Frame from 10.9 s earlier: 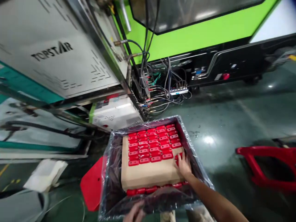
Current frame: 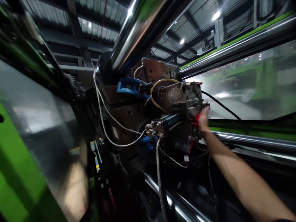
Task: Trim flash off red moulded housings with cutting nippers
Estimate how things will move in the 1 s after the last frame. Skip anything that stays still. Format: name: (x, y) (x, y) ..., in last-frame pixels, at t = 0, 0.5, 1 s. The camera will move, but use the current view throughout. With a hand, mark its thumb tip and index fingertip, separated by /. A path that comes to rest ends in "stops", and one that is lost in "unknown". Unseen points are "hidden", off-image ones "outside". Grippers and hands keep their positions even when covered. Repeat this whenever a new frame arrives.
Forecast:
red moulded housing: (197, 118) (192, 172) hidden
right hand: (212, 105)/(214, 101) (246, 87)/(238, 89) unknown

